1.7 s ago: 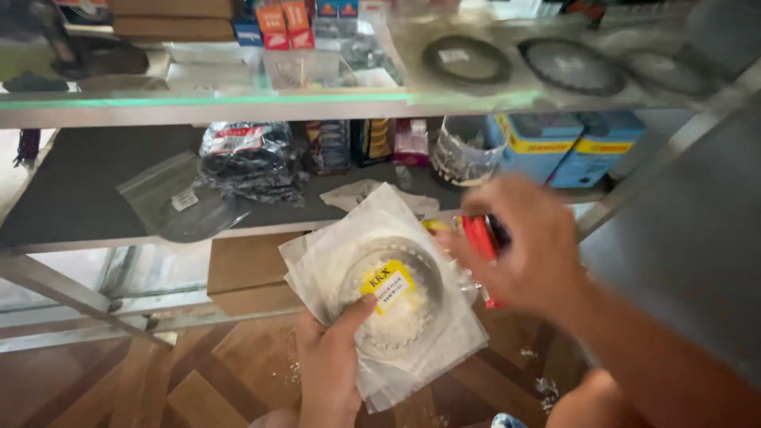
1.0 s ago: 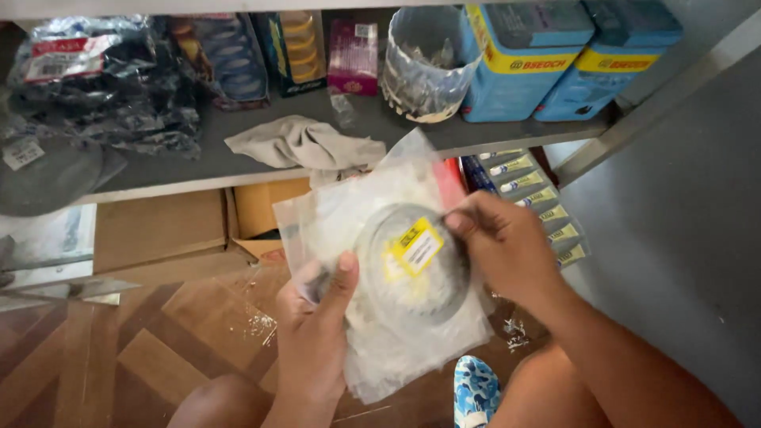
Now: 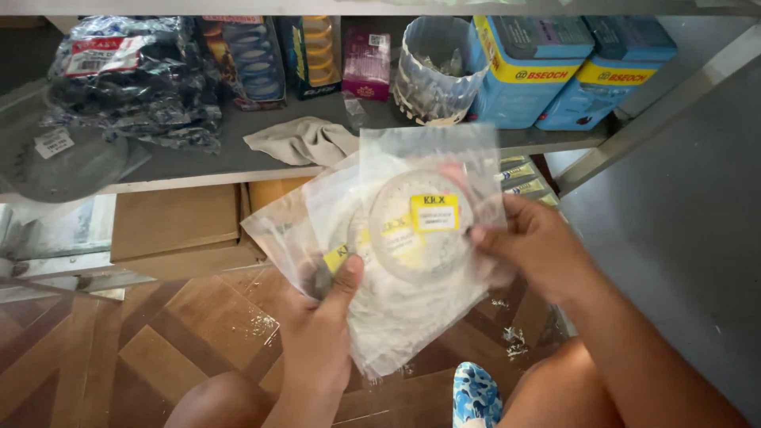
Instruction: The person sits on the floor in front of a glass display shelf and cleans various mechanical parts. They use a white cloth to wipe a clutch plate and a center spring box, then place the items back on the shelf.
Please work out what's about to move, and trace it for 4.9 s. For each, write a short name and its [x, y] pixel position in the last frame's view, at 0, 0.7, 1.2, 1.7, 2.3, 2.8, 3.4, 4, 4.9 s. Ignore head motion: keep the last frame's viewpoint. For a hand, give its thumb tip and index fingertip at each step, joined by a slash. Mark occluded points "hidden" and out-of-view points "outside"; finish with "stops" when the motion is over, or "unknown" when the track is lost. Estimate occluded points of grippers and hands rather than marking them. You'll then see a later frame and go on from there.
stack of bagged clutch plates with yellow labels: [395, 244] [396, 244] [396, 253] [402, 229] [405, 256] [408, 256] [430, 250] [406, 256] [430, 241]
left hand: [353, 265]/[354, 255] [352, 264]/[359, 255] [355, 263]/[362, 255] [329, 254]/[342, 248] [375, 272]/[383, 273] [384, 278]/[383, 269] [361, 289]/[327, 219] [361, 278]/[345, 248] [325, 248]/[343, 248]
right hand: [479, 236]/[474, 217] [450, 266]/[461, 217] [448, 251]/[451, 238] [532, 190]/[534, 169] [450, 248]/[458, 244] [452, 254]/[455, 236] [589, 178]/[589, 163] [460, 250]/[461, 218] [546, 194]/[545, 181]

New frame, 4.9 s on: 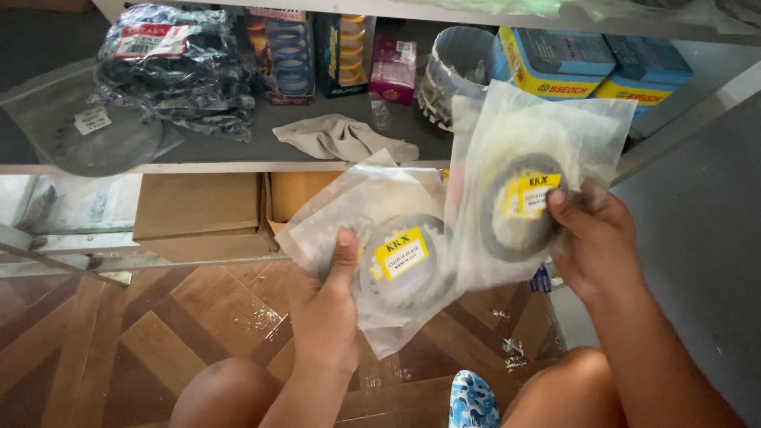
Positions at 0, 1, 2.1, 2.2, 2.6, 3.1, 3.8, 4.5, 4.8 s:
stack of bagged clutch plates with yellow labels: [446, 238] [434, 238] [407, 261] [396, 243] [434, 221] [644, 331] [651, 388] [627, 367] [553, 320]
left hand: [347, 238]/[362, 239] [353, 257]/[349, 246] [382, 259]/[387, 244] [359, 246]/[371, 229] [359, 278]/[361, 225] [603, 355]/[598, 321] [644, 395]/[656, 357] [603, 364]/[612, 330] [494, 326]/[508, 270]
right hand: [558, 200]/[558, 187] [528, 210]/[525, 190] [464, 238]/[441, 231] [491, 222]/[468, 206] [489, 238]/[486, 225] [684, 377]/[691, 335] [634, 424]/[655, 378] [619, 383]/[645, 362] [615, 357]/[626, 276]

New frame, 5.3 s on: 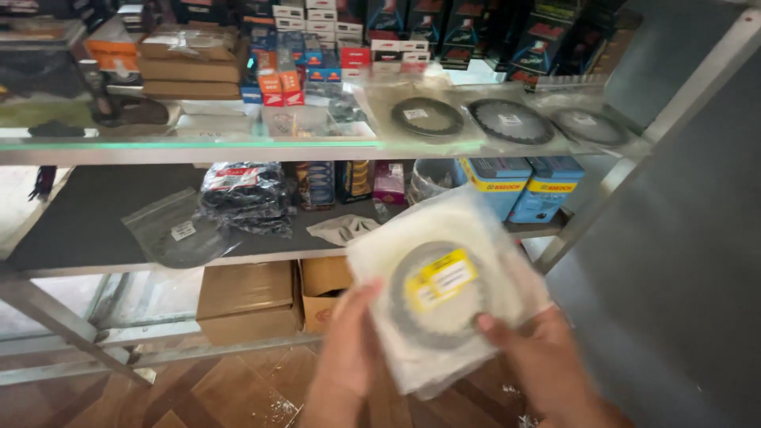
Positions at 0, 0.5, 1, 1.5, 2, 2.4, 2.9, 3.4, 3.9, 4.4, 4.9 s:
stack of bagged clutch plates with yellow labels: [442, 292] [424, 326] [467, 310] [295, 136] [339, 108] [342, 108] [348, 119] [387, 93] [506, 111] [499, 117] [517, 118]
dark clutch ring in clear bag with white label: [427, 118] [427, 118] [427, 118] [427, 118] [432, 111] [431, 110] [447, 107] [483, 85] [619, 115] [618, 123] [609, 125]
left hand: [376, 289]/[385, 279] [407, 315]/[397, 299] [443, 326]/[434, 302] [255, 180]/[244, 159] [318, 111]/[294, 102] [317, 97]/[294, 93] [309, 119]/[289, 109] [327, 107]/[320, 93] [473, 117]/[455, 106] [459, 108]/[454, 117] [518, 157]/[500, 126]
right hand: [481, 329]/[498, 264] [487, 302]/[487, 275] [504, 304]/[497, 292] [442, 173]/[441, 129] [435, 146]/[428, 134] [435, 143]/[428, 131] [440, 138]/[435, 120] [485, 109]/[475, 84] [648, 134]/[651, 124] [649, 141]/[645, 134] [643, 144]/[633, 140]

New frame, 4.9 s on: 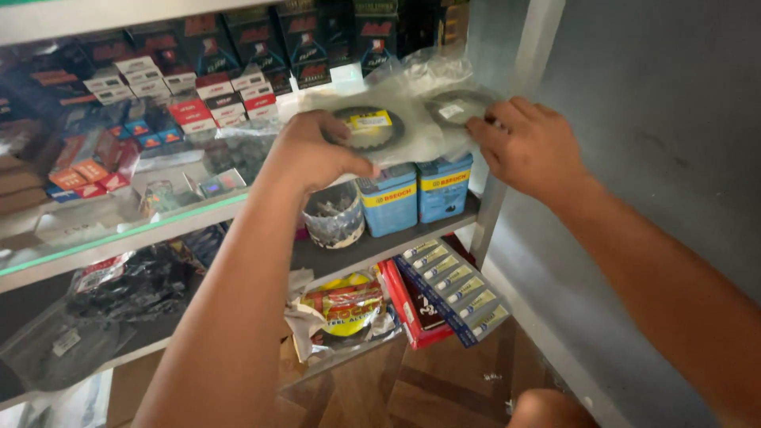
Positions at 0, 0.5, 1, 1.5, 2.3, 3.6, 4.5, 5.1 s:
grey clutch plate in clear bag with white label: [64, 342] [64, 342] [64, 342] [64, 342] [64, 342] [316, 356] [462, 102] [475, 107]
white cloth: [300, 307] [300, 307] [300, 307] [300, 307] [331, 348] hidden [473, 366] [469, 365]
left hand: [371, 169]/[350, 140] [372, 164]/[343, 150] [332, 189]/[307, 169] [249, 313]/[237, 297] [326, 355]/[320, 331] [268, 396]/[273, 382] [453, 96]/[444, 112] [463, 134]/[447, 104]
right hand: [487, 126]/[475, 124] [421, 151]/[412, 149] [412, 224]/[407, 206] [374, 368]/[368, 356] [384, 351]/[377, 332] [357, 379]/[342, 355] [410, 342]/[416, 345] [408, 390]/[410, 377]

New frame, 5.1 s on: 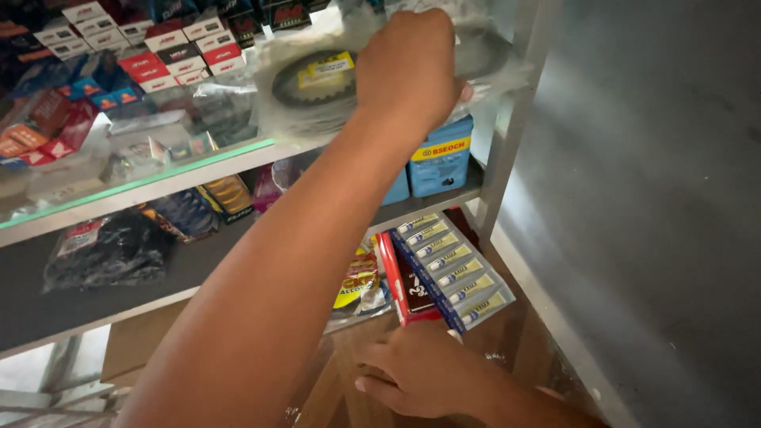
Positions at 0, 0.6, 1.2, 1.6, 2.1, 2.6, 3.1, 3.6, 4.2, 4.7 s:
grey clutch plate in clear bag with white label: [473, 53] [447, 69] stops
white cloth: [410, 389] [421, 386] [353, 409] [319, 391] [319, 389] [307, 405] [306, 381] [311, 391] [282, 388] [379, 339]
left hand: [457, 90]/[438, 50] [387, 302]/[378, 310] [345, 413]/[353, 388] [294, 410]/[290, 407] [280, 400]/[282, 379] [268, 390]/[260, 377] [277, 377]/[276, 362] [306, 402]/[304, 374] [322, 409]/[320, 379] [291, 339]/[328, 350]
right hand: [366, 384]/[374, 369] [395, 371]/[379, 362] [358, 401]/[347, 390] [333, 410]/[316, 395] [355, 387]/[354, 385] [336, 401]/[354, 397] [335, 390]/[336, 384] [321, 413]/[325, 412] [337, 390]/[323, 378] [365, 358]/[366, 314]

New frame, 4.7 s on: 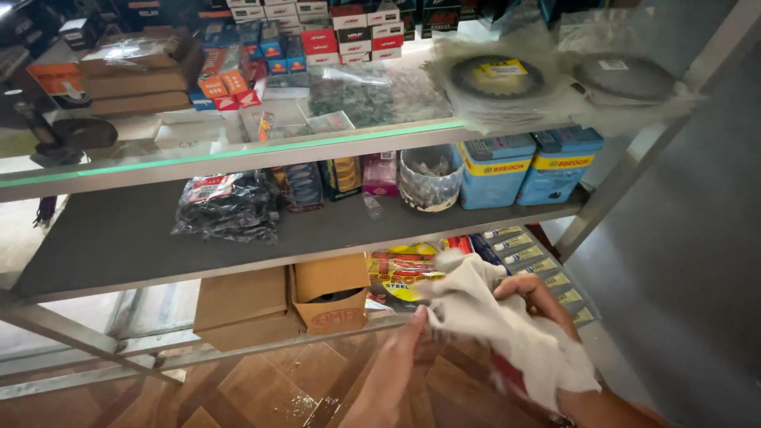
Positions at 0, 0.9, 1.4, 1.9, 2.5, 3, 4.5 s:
white cloth: [505, 327] [464, 325] [464, 312] [498, 328] [466, 340] [492, 403] [460, 371]
bundle of black parts in plastic bags with red label: [227, 206] [227, 206] [227, 206] [227, 206] [227, 206] [227, 206] [208, 204]
left hand: [419, 313]/[446, 332] [417, 347]/[372, 360] [409, 341]/[413, 328] [433, 339]/[425, 324] [430, 340]/[433, 336] [473, 362]/[482, 360] [255, 224]/[193, 194]
right hand: [492, 342]/[496, 300] [521, 316]/[523, 294] [518, 299]/[514, 289] [515, 320]/[499, 300] [496, 324]/[483, 305] [494, 328]/[481, 339] [454, 357]/[445, 343]

